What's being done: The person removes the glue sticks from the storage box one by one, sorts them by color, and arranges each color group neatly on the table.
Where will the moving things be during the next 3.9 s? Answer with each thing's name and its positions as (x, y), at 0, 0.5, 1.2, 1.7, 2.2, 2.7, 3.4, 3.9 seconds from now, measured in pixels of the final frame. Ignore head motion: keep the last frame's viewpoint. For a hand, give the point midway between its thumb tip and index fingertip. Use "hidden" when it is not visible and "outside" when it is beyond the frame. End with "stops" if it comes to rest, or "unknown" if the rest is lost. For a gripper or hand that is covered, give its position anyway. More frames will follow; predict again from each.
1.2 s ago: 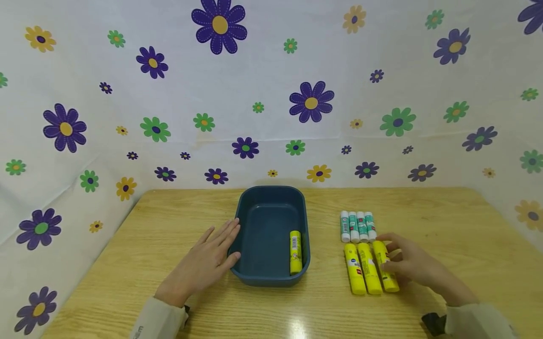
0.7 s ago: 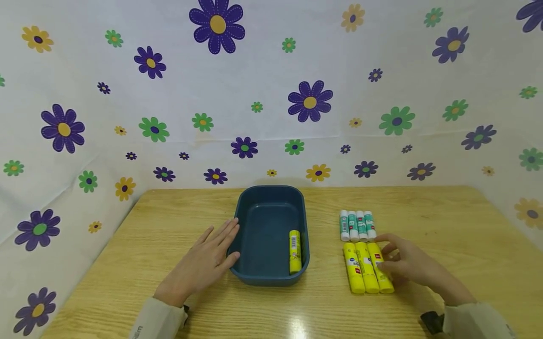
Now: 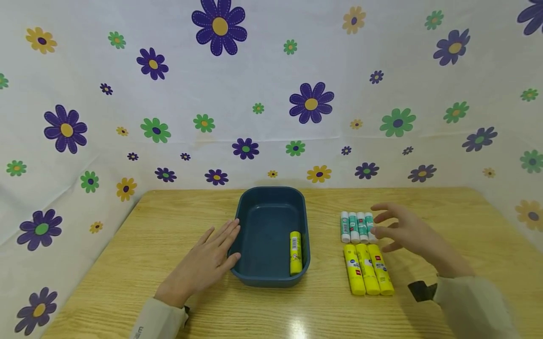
yellow glue stick: (295, 253) (295, 253) (295, 253) (295, 256) (279, 254) (266, 253) (246, 251) (245, 252)
right hand: (369, 218) (321, 204) (279, 221) (268, 233) (268, 227) (266, 229) (257, 234) (254, 235)

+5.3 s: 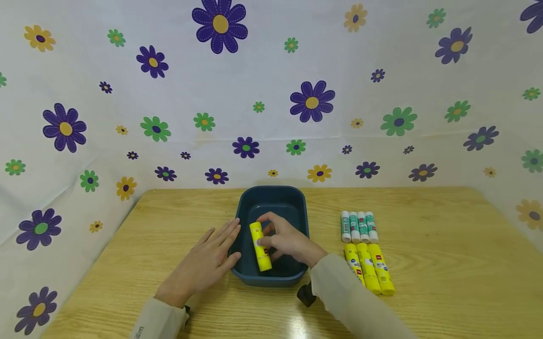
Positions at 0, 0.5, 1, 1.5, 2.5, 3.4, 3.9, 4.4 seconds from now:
yellow glue stick: (260, 247) (270, 239) (278, 234) (297, 228) (341, 234) (378, 239) (392, 248) (397, 259)
right hand: (258, 231) (267, 223) (276, 217) (294, 210) (335, 215) (370, 220) (384, 228) (387, 237)

